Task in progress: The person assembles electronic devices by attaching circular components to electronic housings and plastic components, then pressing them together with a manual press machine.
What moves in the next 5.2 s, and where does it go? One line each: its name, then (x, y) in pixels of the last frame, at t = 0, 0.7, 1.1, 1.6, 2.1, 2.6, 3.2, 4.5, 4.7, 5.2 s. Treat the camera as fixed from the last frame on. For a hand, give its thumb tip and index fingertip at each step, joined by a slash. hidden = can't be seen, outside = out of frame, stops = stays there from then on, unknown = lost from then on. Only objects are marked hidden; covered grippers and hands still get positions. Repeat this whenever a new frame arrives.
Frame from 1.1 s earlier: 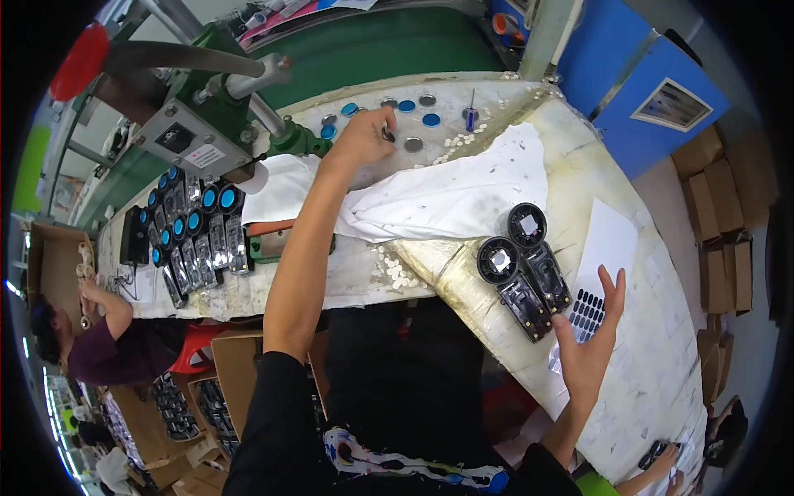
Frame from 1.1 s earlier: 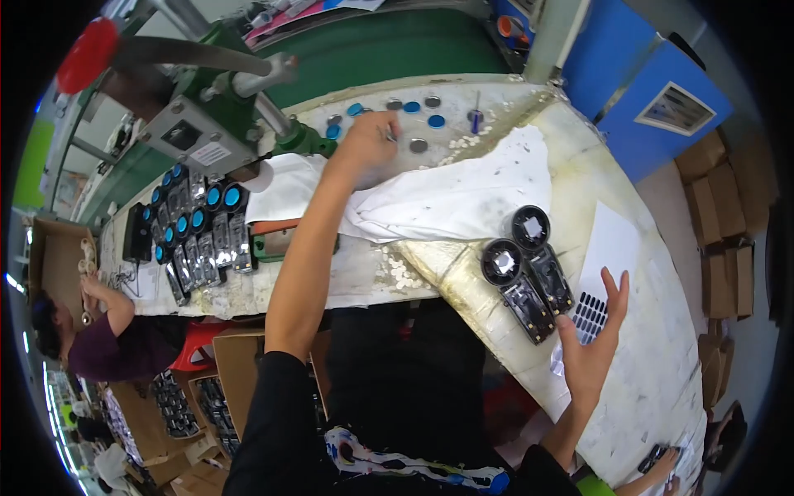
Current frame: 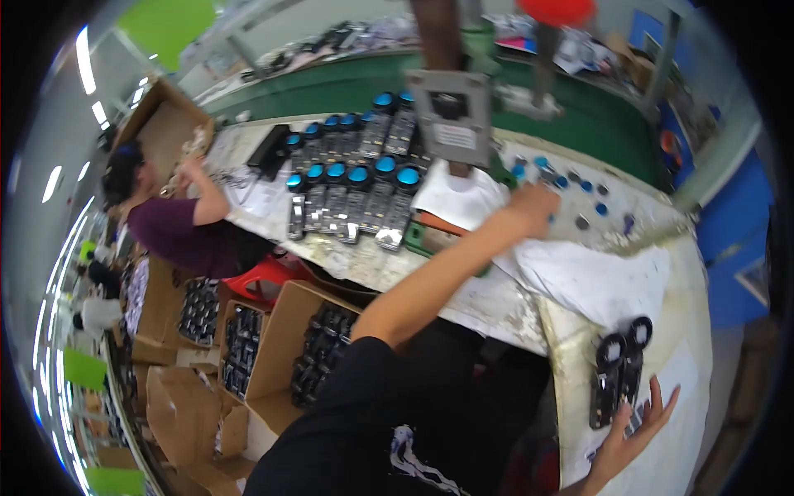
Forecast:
blue round metal cap: hidden (557, 259) (556, 358) (639, 333) stops
blue round metal cap: hidden (569, 234) (561, 327) (546, 342) (543, 341) (548, 338) (573, 348) (610, 354) stops
left hand: (536, 223)/(546, 211) (560, 250)/(571, 220) (548, 342)/(566, 308) (548, 352)/(564, 338) (550, 350)/(562, 341) (546, 342)/(565, 333) (569, 337)/(596, 334) (579, 369)/(609, 325) stops
right hand: (629, 400)/(676, 381) (592, 374)/(625, 347) (537, 373)/(567, 346) (633, 347)/(644, 324) (630, 347)/(639, 333) (624, 367)/(634, 338) (589, 382)/(607, 360) (605, 372)/(617, 356) stops

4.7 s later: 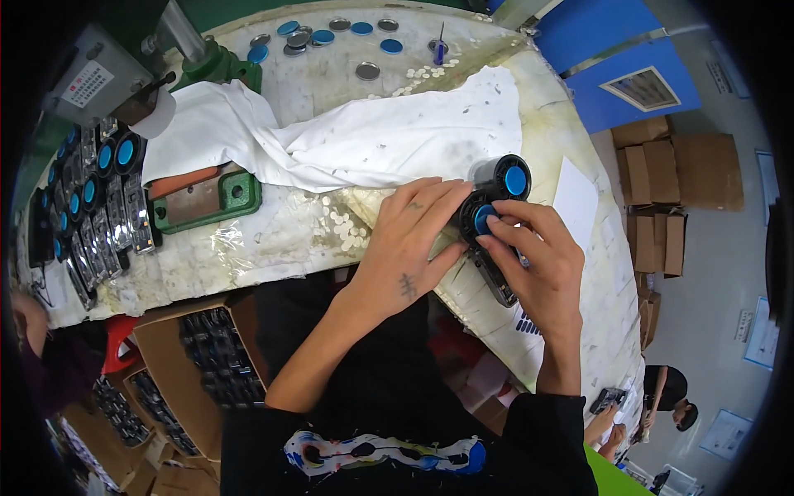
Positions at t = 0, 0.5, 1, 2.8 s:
blue round metal cap: (485, 219) (484, 218) (483, 225) (238, 224)
black handheld fan housing: (488, 250) (488, 250) (488, 250) (287, 293)
left hand: (453, 249)/(469, 188) (454, 252)/(472, 190) (452, 256)/(470, 194) (152, 295)/(225, 182)
right hand: (488, 241)/(494, 222) (489, 242)/(493, 223) (493, 267)/(488, 232) (338, 361)/(363, 274)

